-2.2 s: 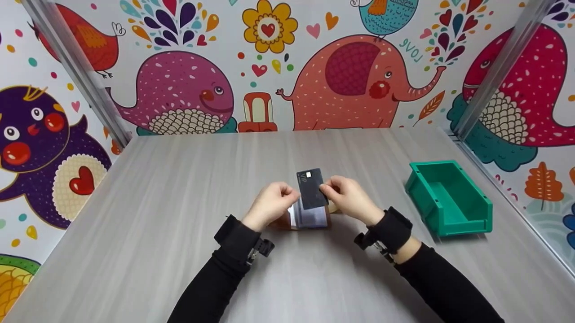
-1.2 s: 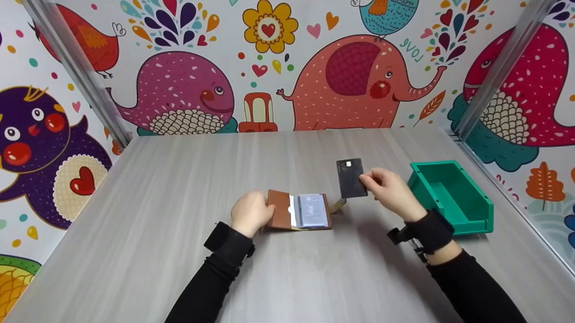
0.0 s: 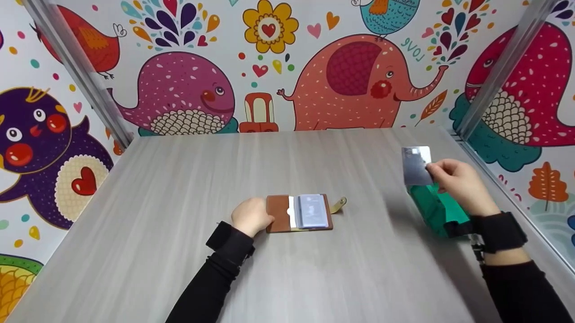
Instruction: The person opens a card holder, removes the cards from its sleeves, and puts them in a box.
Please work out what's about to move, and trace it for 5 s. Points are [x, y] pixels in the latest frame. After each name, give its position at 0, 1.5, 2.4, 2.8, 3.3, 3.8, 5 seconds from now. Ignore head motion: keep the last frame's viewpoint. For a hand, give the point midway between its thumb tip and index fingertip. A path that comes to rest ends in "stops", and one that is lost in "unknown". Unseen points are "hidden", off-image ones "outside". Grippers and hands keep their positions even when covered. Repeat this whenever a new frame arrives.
black chip card: [417, 166] [443, 188] [442, 200] stops
right hand: [430, 175] [453, 195] [450, 180] [433, 175] [401, 179] [372, 187] [322, 206]

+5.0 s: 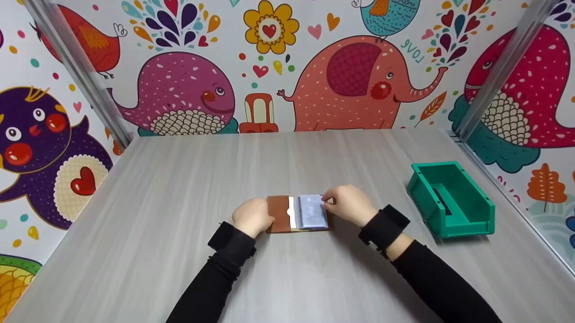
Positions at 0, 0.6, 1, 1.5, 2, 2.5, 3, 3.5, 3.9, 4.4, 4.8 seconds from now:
right hand: [322, 207] [319, 206] [320, 205] [316, 208] [311, 212] [310, 209] [306, 209] [299, 210] [296, 213] [292, 217] [294, 217]

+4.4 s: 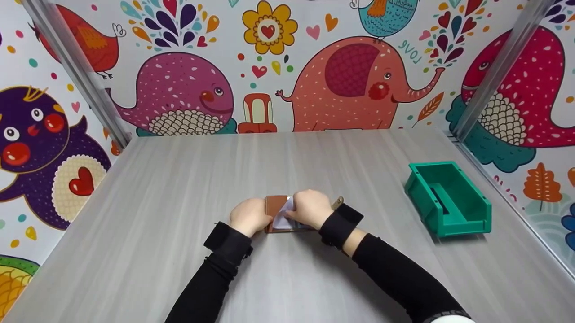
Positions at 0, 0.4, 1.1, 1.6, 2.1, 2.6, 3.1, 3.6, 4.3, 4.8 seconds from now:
right hand: [291, 217] [292, 217] [292, 217] [293, 217] [293, 218] [294, 218] [308, 204] [319, 203] [319, 207] [320, 208]

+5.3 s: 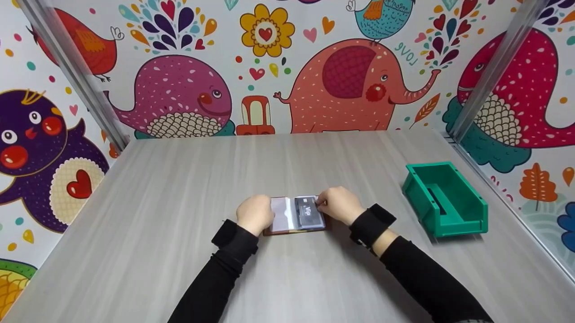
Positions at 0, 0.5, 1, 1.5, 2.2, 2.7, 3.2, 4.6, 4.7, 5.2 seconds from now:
black VIP card: [308, 213] [308, 213] [308, 213] [308, 213] [307, 213] [307, 212] [307, 212] [290, 211] [290, 211] [289, 203]
left hand: [269, 215] [282, 214] [289, 217] [292, 220] [294, 219] [296, 219] [294, 219] [278, 220] [278, 220] [276, 214]

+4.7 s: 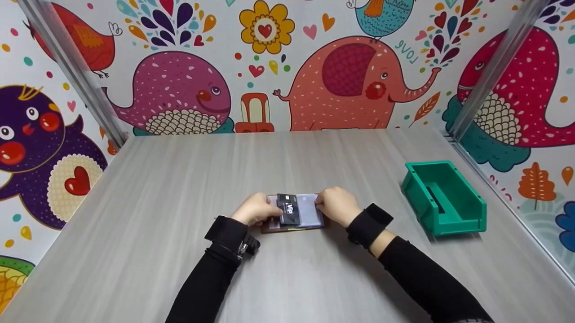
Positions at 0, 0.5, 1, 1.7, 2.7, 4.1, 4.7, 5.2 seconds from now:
black VIP card: [288, 209] [288, 201] [292, 195] [295, 193] [305, 193] [334, 179] [381, 170] [411, 167]
left hand: [276, 218] [275, 212] [279, 208] [280, 206] [290, 207] [269, 212] [264, 213] [263, 212]
right hand: [317, 210] [317, 210] [317, 209] [322, 196] [315, 200] [345, 185] [390, 175] [424, 174]

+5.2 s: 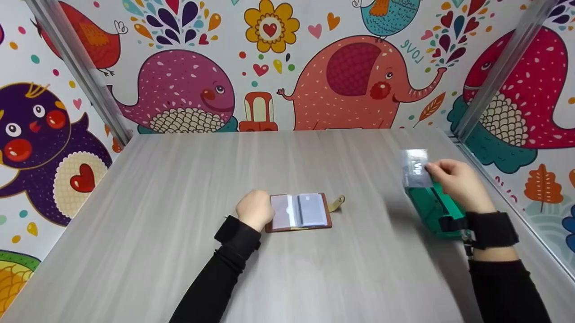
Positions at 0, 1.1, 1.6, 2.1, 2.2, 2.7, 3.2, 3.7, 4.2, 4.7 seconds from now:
black VIP card: [416, 168] [454, 181] [444, 201] stops
right hand: [429, 175] [466, 182] [465, 182] [455, 177] [452, 175] [422, 175] [376, 186] [343, 196] [324, 198] [320, 198]

